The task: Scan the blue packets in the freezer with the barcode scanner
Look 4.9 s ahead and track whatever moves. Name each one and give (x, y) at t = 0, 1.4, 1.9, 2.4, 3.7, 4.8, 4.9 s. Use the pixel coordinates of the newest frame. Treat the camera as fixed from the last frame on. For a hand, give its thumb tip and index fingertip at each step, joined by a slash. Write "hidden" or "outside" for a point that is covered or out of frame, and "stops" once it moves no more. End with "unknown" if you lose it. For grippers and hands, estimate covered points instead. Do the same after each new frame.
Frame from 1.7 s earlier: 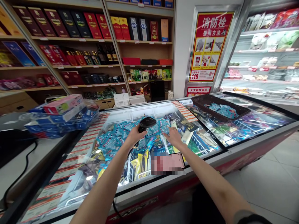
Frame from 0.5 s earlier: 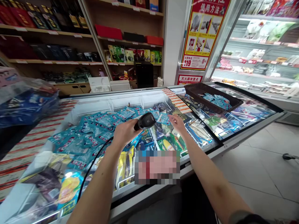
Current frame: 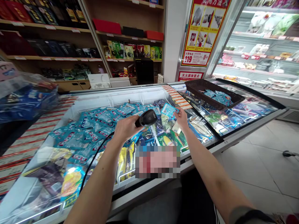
small blue packet: (169, 111) (167, 110) (168, 111) (171, 109) (179, 113) stops
left hand: (143, 126)/(140, 123) (146, 123)/(146, 120) (146, 124)/(146, 120) (146, 123)/(146, 119) (139, 123)/(139, 118) (139, 125)/(139, 120) (139, 125)/(140, 121)
right hand: (174, 112)/(175, 109) (173, 111)/(173, 108) (172, 112)/(173, 108) (176, 111)/(178, 106) (160, 119)/(158, 112) (162, 116)/(163, 110) (162, 118)/(163, 110)

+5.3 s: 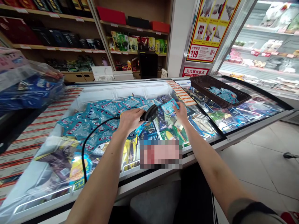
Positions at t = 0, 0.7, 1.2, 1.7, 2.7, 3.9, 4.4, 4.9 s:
black corded barcode scanner: (150, 114) (151, 114) (152, 114) (155, 115) (156, 116) (145, 109) (140, 108) (137, 106)
small blue packet: (169, 107) (170, 104) (170, 104) (168, 105) (168, 106) (179, 105) stops
left hand: (144, 118)/(144, 114) (144, 119)/(145, 114) (146, 119)/(145, 115) (148, 119)/(148, 115) (147, 119)/(149, 116) (139, 115)/(139, 110) (134, 114)/(134, 110) (132, 114)/(131, 109)
right hand: (174, 106)/(175, 103) (174, 107)/(174, 105) (174, 107)/(174, 105) (173, 107)/(173, 106) (173, 107)/(174, 107) (180, 107)/(179, 105) (168, 110)/(167, 105) (149, 116)/(155, 111)

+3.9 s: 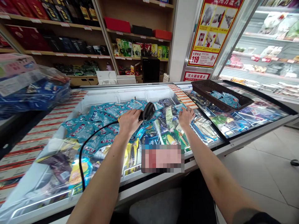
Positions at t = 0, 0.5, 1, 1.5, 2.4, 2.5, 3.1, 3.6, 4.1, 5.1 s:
black corded barcode scanner: (148, 112) (143, 111) (140, 109) (141, 111) (151, 116) (152, 116) (152, 116) (151, 116) (148, 115) (141, 112)
small blue packet: hidden (155, 114) (155, 114) (158, 109) (167, 106) (167, 106) (167, 107) (171, 105) (179, 109) (181, 108)
left hand: (141, 118)/(142, 113) (137, 117)/(137, 113) (135, 117)/(134, 112) (135, 117)/(135, 112) (144, 122)/(145, 117) (144, 122)/(146, 117) (145, 122)/(145, 116) (145, 121)/(145, 116) (142, 121)/(142, 116) (134, 118)/(135, 113)
right hand: (182, 111)/(181, 108) (171, 113)/(169, 108) (151, 119)/(157, 114) (161, 113)/(164, 111) (173, 109)/(174, 107) (173, 109)/(174, 107) (173, 110)/(175, 108) (177, 108)/(179, 105) (180, 110)/(181, 106) (160, 114)/(157, 108)

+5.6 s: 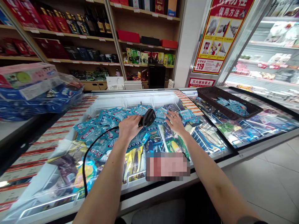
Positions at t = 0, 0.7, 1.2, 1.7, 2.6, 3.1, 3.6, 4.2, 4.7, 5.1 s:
black corded barcode scanner: (148, 118) (150, 120) (151, 120) (152, 120) (157, 122) (157, 122) (156, 121) (151, 120) stops
small blue packet: (160, 121) (164, 119) (166, 121) (171, 117) (173, 111) (173, 111) (179, 110) (183, 114) (187, 114) (187, 114)
left hand: (142, 124)/(142, 119) (144, 126)/(145, 120) (145, 126)/(145, 120) (145, 126)/(146, 120) (149, 128)/(150, 122) (150, 127)/(150, 122) (149, 127)/(150, 121) (145, 126)/(145, 120) stops
right hand: (166, 120)/(165, 116) (169, 118)/(168, 115) (170, 119)/(171, 116) (175, 114)/(176, 115) (177, 114)/(180, 114) (177, 115)/(180, 115) (184, 114)/(187, 108) (181, 117)/(180, 115) (173, 117)/(171, 113) (164, 122)/(163, 116)

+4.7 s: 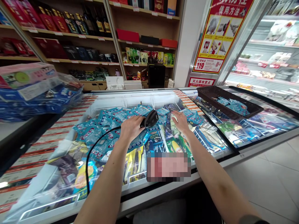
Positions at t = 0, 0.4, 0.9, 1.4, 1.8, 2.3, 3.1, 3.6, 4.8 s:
black corded barcode scanner: (150, 119) (150, 119) (150, 119) (151, 120) (156, 121) (157, 121) (157, 121) (157, 121) (152, 119)
small blue packet: (163, 112) (163, 112) (169, 116) (170, 115) (174, 111) (173, 111) (173, 111) (174, 111) (189, 113)
left hand: (144, 125)/(144, 120) (143, 125)/(143, 120) (144, 125)/(145, 120) (145, 126)/(145, 121) (148, 127)/(149, 121) (148, 127)/(151, 121) (149, 128)/(150, 121) (149, 127)/(151, 121) (145, 125)/(146, 120)
right hand: (173, 117)/(171, 112) (164, 121)/(164, 116) (169, 120)/(171, 114) (172, 118)/(177, 116) (179, 115)/(180, 111) (179, 114)/(180, 110) (179, 114)/(180, 111) (179, 114)/(180, 111) (176, 116)/(177, 115)

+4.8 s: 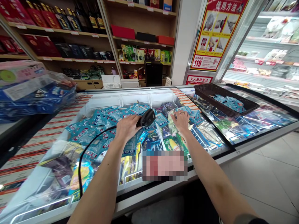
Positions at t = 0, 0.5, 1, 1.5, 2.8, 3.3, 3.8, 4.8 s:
black corded barcode scanner: (147, 118) (147, 119) (150, 119) (151, 119) (153, 121) (152, 120) (152, 119) (139, 118)
small blue packet: (161, 119) (163, 117) (168, 111) (169, 111) (169, 111) (169, 111) (174, 112) (181, 113)
left hand: (141, 124)/(141, 119) (140, 124)/(141, 119) (143, 125)/(144, 119) (144, 126)/(145, 120) (146, 127)/(146, 121) (146, 125)/(147, 120) (144, 125)/(146, 119) (133, 125)/(135, 118)
right hand: (172, 115)/(174, 114) (164, 122)/(169, 116) (174, 114)/(175, 110) (174, 114)/(175, 110) (174, 115)/(175, 111) (174, 114)/(175, 110) (178, 115)/(180, 110) (167, 119)/(167, 121)

